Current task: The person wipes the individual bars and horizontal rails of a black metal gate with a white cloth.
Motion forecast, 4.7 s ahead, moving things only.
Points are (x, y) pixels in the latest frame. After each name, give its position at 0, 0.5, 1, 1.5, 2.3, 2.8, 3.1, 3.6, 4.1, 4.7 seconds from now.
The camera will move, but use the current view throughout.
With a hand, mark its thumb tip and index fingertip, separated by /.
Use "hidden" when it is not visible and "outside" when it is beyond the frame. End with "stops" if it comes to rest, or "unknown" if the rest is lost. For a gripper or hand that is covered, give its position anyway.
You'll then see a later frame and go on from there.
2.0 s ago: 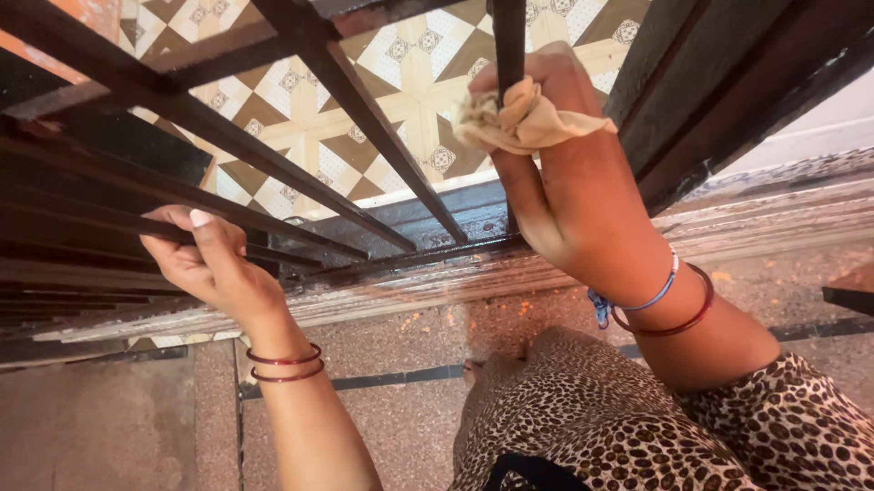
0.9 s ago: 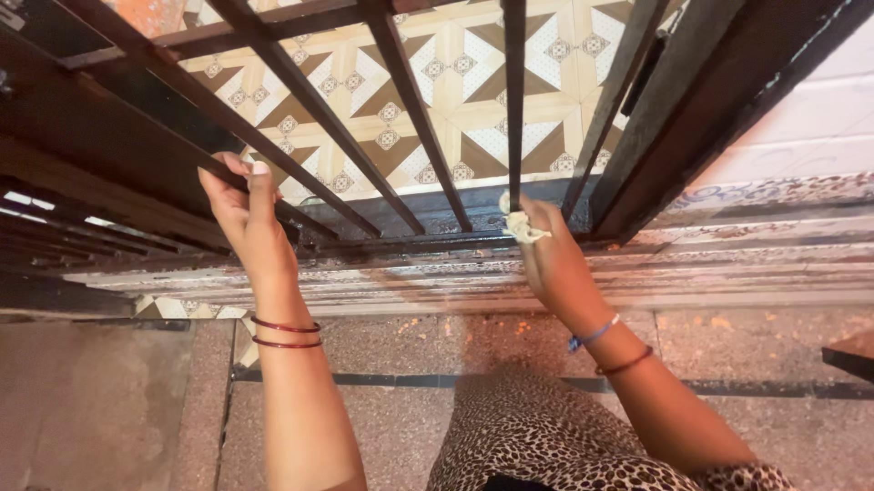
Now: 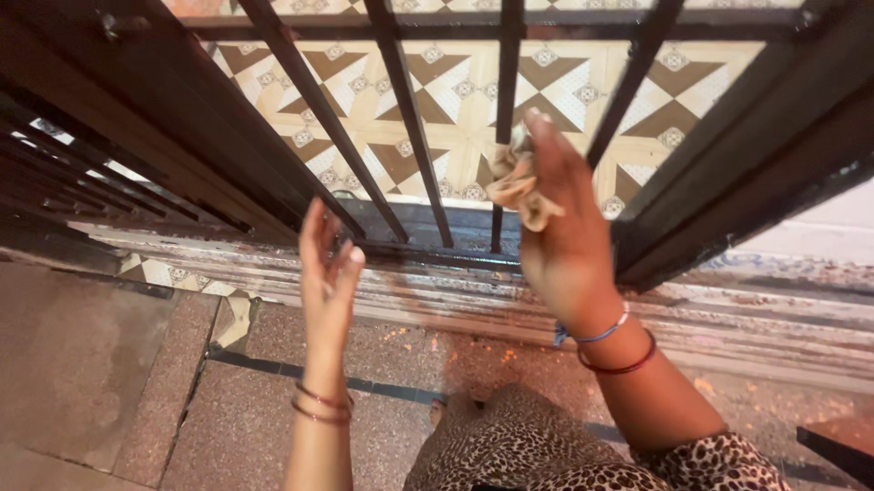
white cloth: (519, 184) (503, 198) (513, 158) hidden hidden (467, 230) (417, 195) (431, 93) (451, 123) (460, 192)
left hand: (363, 251)/(314, 202) (508, 264)/(455, 174) (547, 139)/(506, 82) (548, 83)/(542, 39) (542, 135)/(555, 117) (538, 227)/(513, 206) (434, 172)/(423, 148) (448, 84)/(423, 40) (466, 84)/(429, 37) (467, 172)/(444, 132)
right hand: (532, 199)/(542, 125) (498, 226)/(546, 132) (596, 235)/(627, 158) (679, 132)/(855, 56) (706, 100)/(687, 130) (711, 90)/(697, 123) (717, 84)/(697, 126) (706, 97)/(700, 126) (713, 102)/(696, 136) (706, 90)/(691, 127)

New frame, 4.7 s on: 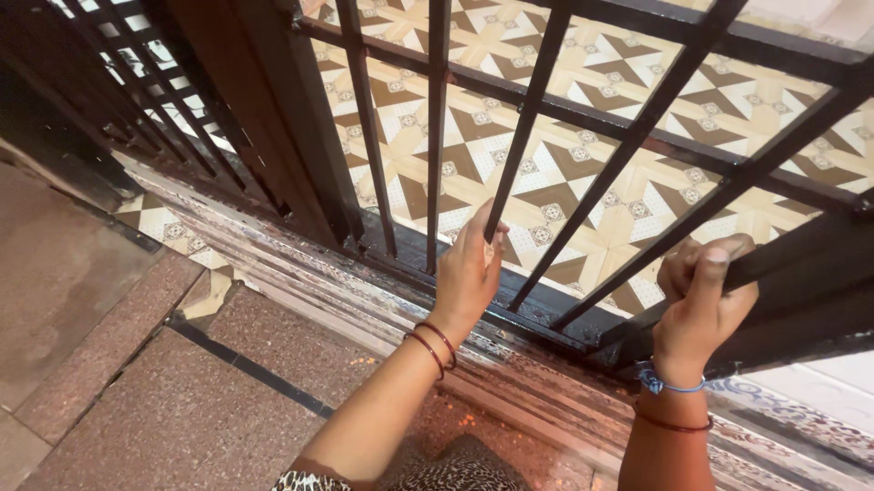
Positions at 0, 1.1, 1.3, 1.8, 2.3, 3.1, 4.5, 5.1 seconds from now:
white cloth: (489, 250) (421, 143) (423, 159) (431, 205) (429, 260) (340, 128) (387, 253) (388, 145)
left hand: (501, 236)/(496, 196) (441, 142)/(427, 105) (458, 151)/(432, 126) (456, 183)/(437, 174) (434, 256)/(432, 250) (330, 125)/(325, 101) (401, 269)/(400, 233) (371, 123)/(383, 122)
right hand: (721, 246)/(700, 271) (720, 254)/(702, 279) (723, 259)/(700, 283) (727, 259)/(706, 283) (720, 252)/(705, 275) (718, 262)/(704, 282) (815, 327)/(791, 317) (794, 303)/(783, 304)

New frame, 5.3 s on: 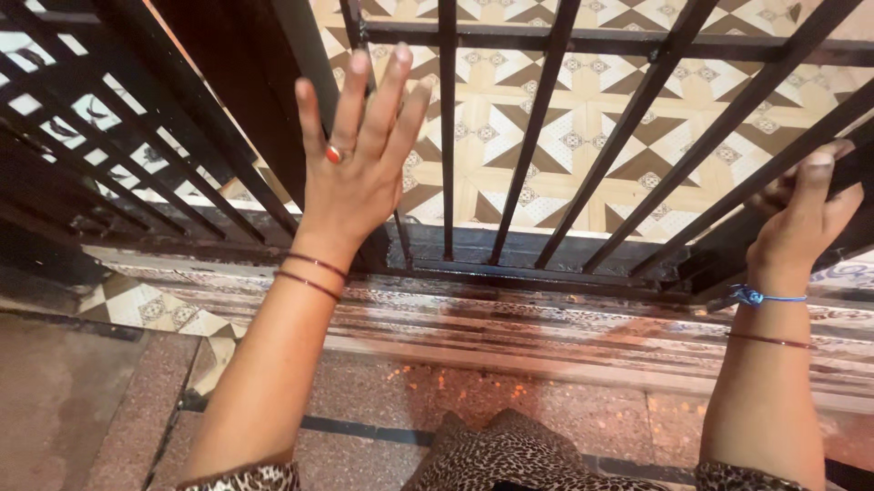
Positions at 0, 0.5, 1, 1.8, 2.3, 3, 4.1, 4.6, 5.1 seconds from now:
white cloth: (453, 164) (467, 223) (478, 270) (579, 154) (552, 243) (659, 158) (572, 266) (681, 184) (729, 110)
left hand: (379, 125)/(415, 88) (404, 243)/(412, 216) (471, 283)/(486, 256) (585, 173)/(612, 150) (550, 259)/(566, 236) (688, 171)/(639, 132) (589, 263)/(560, 257) (684, 183)/(703, 154) (730, 118)/(776, 98)
right hand: (818, 157)/(808, 172) (819, 169)/(791, 196) (790, 170)/(773, 197) (757, 175)/(749, 188) (759, 174)/(753, 182) (766, 193)/(745, 200) (776, 196)/(746, 203) stops

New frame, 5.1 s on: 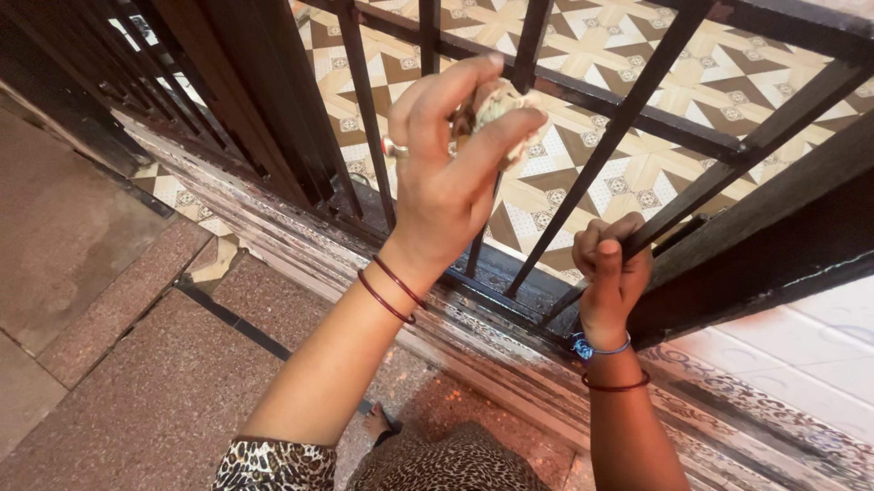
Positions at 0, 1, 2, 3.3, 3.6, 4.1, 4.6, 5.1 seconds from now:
white cloth: (508, 117) (486, 208) (414, 138) (423, 235) (404, 231) (360, 100) (366, 91) (376, 177)
left hand: (520, 129)/(541, 116) (497, 227)/(507, 206) (423, 169)/(428, 134) (433, 253)/(431, 247) (403, 247)/(409, 236) (350, 117)/(359, 79) (375, 123)/(372, 98) (384, 194)/(387, 175)
right hand: (610, 245)/(607, 252) (611, 237)/(609, 250) (609, 232)/(607, 245) (601, 227)/(603, 244) (603, 228)/(603, 245) (612, 234)/(611, 250) (623, 248)/(619, 262) (635, 250)/(627, 277)

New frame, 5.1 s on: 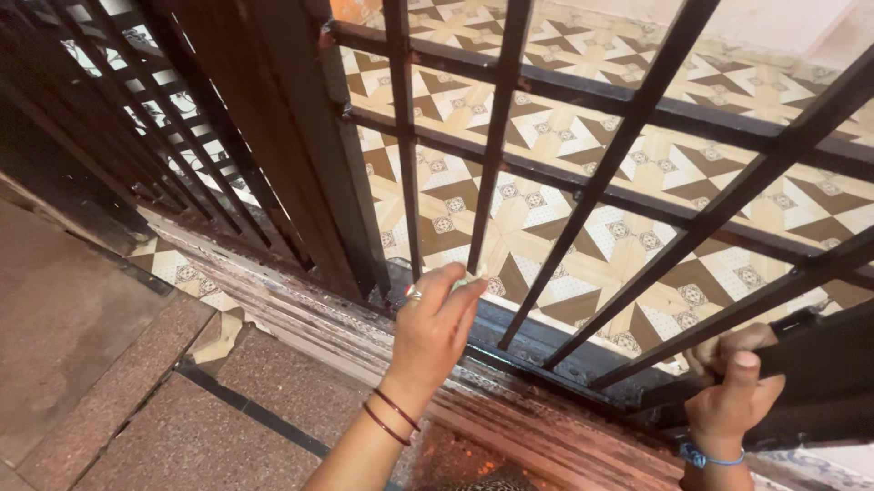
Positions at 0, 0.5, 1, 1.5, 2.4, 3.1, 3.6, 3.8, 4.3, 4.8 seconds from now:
white cloth: (467, 282) (455, 331) (395, 299) (419, 190) (408, 196) (401, 282) (352, 157) (353, 168) (367, 221) (394, 312)
left hand: (474, 299)/(481, 282) (447, 352)/(454, 344) (400, 324)/(406, 308) (430, 215)/(430, 199) (425, 224)/(423, 209) (410, 298)/(408, 291) (360, 185)/(367, 172) (360, 194)/(364, 182) (376, 243)/(377, 232) (402, 320)/(408, 314)
right hand: (752, 354)/(730, 371) (750, 345)/(731, 369) (765, 333)/(741, 372) (759, 342)/(742, 375) (769, 360)/(738, 382) (762, 337)/(749, 364) (753, 347)/(736, 377) (749, 351)/(738, 372) (748, 344)/(733, 369) (746, 342)/(739, 352)

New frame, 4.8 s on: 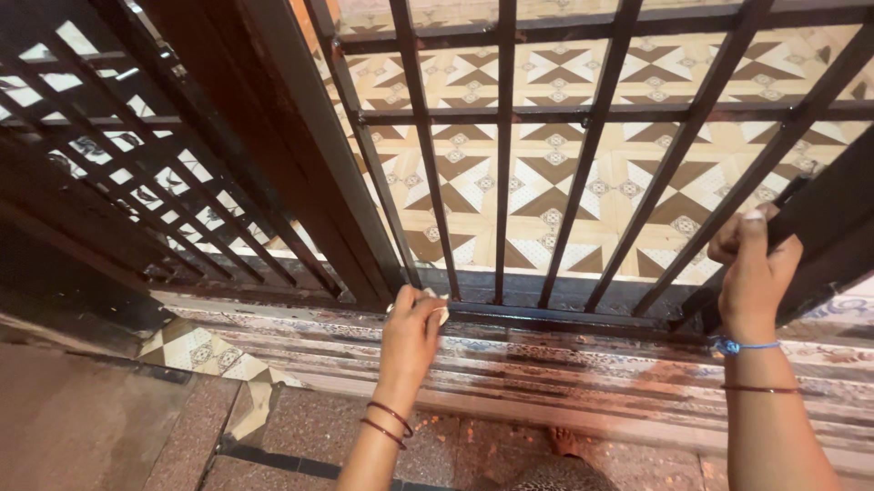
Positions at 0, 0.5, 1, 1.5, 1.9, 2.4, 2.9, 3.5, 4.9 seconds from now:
white cloth: (429, 303) (485, 222) (496, 177) (492, 224) (497, 279) (548, 245) (612, 189) (586, 231) (651, 204)
left hand: (440, 308)/(443, 300) (492, 245)/(505, 225) (510, 198)/(522, 179) (503, 243)/(509, 222) (506, 290)/(505, 288) (563, 264)/(568, 248) (608, 216)/(635, 192) (589, 268)/(601, 244) (643, 235)/(674, 213)
right hand: (753, 214)/(749, 225) (758, 216)/(751, 237) (753, 223)/(746, 241) (756, 217)/(742, 238) (755, 212)/(755, 234) (749, 207)/(748, 232) (742, 217)/(741, 241) (733, 221)/(733, 245) (736, 223)/(734, 247)

